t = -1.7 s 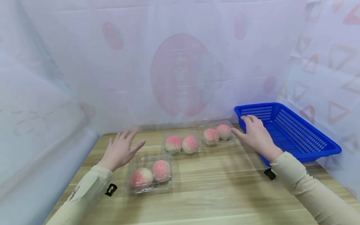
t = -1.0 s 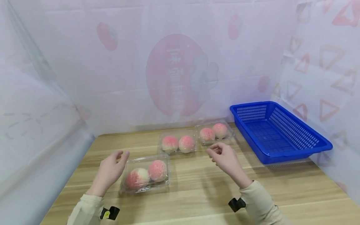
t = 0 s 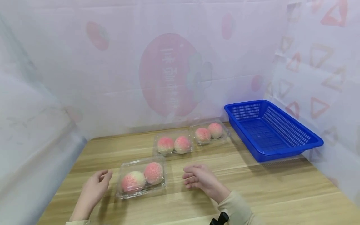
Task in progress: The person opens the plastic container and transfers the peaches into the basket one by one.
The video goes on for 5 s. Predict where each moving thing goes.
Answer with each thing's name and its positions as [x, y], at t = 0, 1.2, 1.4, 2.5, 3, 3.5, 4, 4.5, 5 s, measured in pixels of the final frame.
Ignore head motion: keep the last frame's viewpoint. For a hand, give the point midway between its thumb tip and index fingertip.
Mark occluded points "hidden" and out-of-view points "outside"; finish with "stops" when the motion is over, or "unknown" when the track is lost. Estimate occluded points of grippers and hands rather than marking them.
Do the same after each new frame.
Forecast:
clear plastic clamshell container: [142, 178] [142, 178] [141, 177] [148, 179] [163, 177] [177, 177] [179, 179] stops
pink peach: [154, 173] [153, 173] [153, 173] [160, 174] [174, 172] [187, 171] [189, 175] stops
pink and yellow peach: [133, 182] [133, 181] [133, 182] [139, 182] [154, 180] [168, 181] stops
left hand: [106, 170] [114, 177] [115, 177] [120, 179] [135, 179] [148, 180] stops
right hand: [180, 169] [160, 178] [160, 178] [168, 181] [184, 179] [198, 178] [199, 183] [199, 182] [201, 177]

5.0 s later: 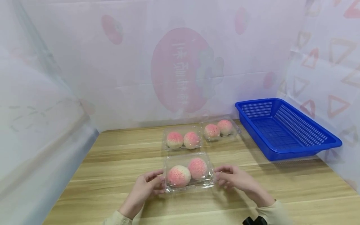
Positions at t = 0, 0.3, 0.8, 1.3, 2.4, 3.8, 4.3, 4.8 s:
left hand: [159, 174] [156, 169] [160, 172] [161, 173] [165, 178] [169, 176] stops
right hand: [210, 172] [210, 159] [192, 172] [190, 173] [187, 177] stops

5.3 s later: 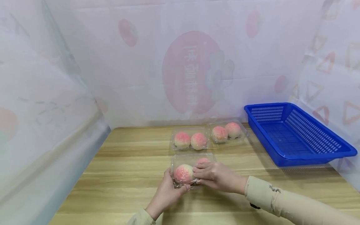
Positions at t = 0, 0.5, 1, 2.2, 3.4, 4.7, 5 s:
right hand: [191, 178] [191, 177] [190, 176] [190, 171] [188, 135] [199, 114] [201, 118]

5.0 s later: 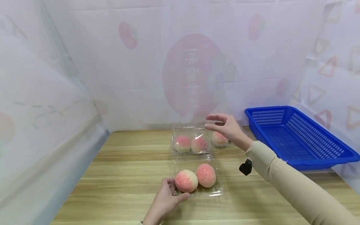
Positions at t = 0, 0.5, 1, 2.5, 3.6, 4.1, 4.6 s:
right hand: [202, 122] [203, 141] [212, 163] [198, 172] [197, 176] stops

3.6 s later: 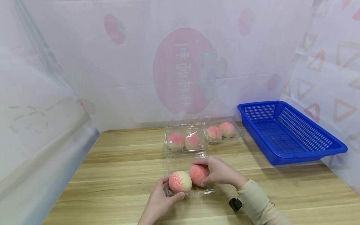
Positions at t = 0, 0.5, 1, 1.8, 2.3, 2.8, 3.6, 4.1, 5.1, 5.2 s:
pink peach: [200, 174] [199, 175] [199, 175] [200, 174] [202, 169] [202, 166] [219, 155] [253, 142] [287, 138] [288, 138]
right hand: [192, 174] [191, 175] [192, 176] [193, 173] [194, 168] [195, 165] [214, 153] [250, 140] [284, 135] [286, 134]

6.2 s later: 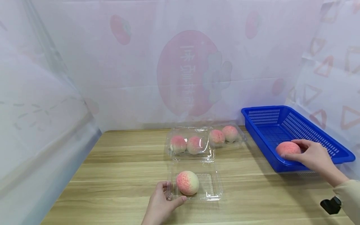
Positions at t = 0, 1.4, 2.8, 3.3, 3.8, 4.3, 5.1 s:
left hand: [173, 189] [174, 189] [173, 189] [170, 184] stops
right hand: [282, 148] [281, 141] [201, 170] [194, 174] [192, 176] [185, 176] [182, 181]

